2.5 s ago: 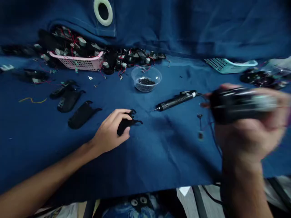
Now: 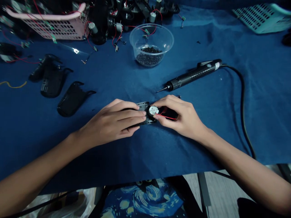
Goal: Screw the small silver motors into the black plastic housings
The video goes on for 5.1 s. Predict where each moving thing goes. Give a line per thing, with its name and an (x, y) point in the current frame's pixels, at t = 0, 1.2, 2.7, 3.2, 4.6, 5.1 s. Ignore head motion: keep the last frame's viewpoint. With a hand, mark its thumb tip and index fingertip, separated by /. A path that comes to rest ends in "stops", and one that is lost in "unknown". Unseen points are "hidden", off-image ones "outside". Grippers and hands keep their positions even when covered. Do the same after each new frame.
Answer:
small silver motor with red wires: (154, 111) (153, 107) (154, 110) (154, 111) (129, 113) (129, 115)
black corded electric screwdriver: (193, 75) (193, 75) (193, 75) (193, 75) (190, 76) (216, 71)
left hand: (135, 124)/(149, 121) (133, 126)/(148, 122) (132, 125)/(148, 124) (130, 124)/(146, 122) (139, 118)/(122, 114) (142, 30)/(145, 28)
right hand: (155, 117)/(152, 110) (154, 125)/(146, 102) (151, 118)/(152, 110) (152, 119)/(150, 109) (184, 62)/(189, 71) (216, 66)/(206, 72)

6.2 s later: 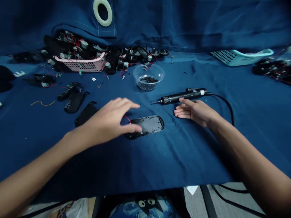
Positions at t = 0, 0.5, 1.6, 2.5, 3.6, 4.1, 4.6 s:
black plastic housing: (145, 127) (143, 127) (140, 127) (140, 128) (138, 132) (140, 129) (140, 129)
left hand: (144, 124)/(141, 106) (135, 138)/(134, 122) (131, 136)/(133, 118) (134, 139)/(132, 123) (117, 111)/(119, 107) (104, 124)/(103, 122) (101, 127)/(102, 127)
right hand: (180, 99)/(178, 107) (149, 138)/(144, 118) (140, 137)/(136, 122) (140, 138)/(138, 124) (140, 138)/(134, 118) unknown

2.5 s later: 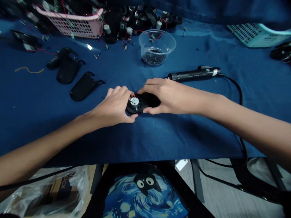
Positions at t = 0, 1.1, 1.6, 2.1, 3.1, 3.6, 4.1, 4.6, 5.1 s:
black plastic housing: (143, 103) (143, 103) (146, 98) stops
black corded electric screwdriver: (194, 74) (194, 74) (194, 74) (195, 70) (206, 74) (196, 79) (188, 86) (186, 88) (191, 87)
left hand: (136, 115)/(134, 99) (119, 79)/(121, 77) (102, 97)/(102, 95) (100, 99)/(101, 100) (146, 107)/(152, 104) (144, 104)/(146, 101) (144, 104)/(144, 102) (147, 109)/(148, 107) (137, 115)/(132, 108)
right hand: (143, 111)/(141, 98) (144, 110)/(138, 90) unknown

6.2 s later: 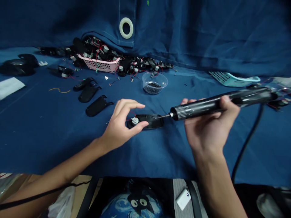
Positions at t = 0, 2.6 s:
black corded electric screwdriver: (218, 104) (151, 72)
left hand: (146, 124)/(144, 109) (137, 133)/(139, 114)
right hand: (228, 96)/(210, 101) (131, 94)/(142, 81)

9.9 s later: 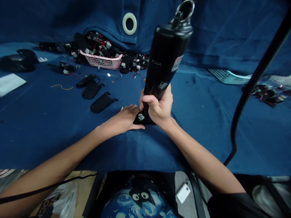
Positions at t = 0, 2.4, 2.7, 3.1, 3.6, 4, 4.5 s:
black corded electric screwdriver: hidden (160, 72) (160, 72) (162, 71) (163, 72) (165, 72) (171, 79)
left hand: (144, 127)/(144, 110) (144, 127)/(145, 111) (144, 127)/(144, 111) (145, 127)/(145, 111) (145, 127)/(144, 111) (145, 127)/(145, 110) (145, 127)/(144, 116)

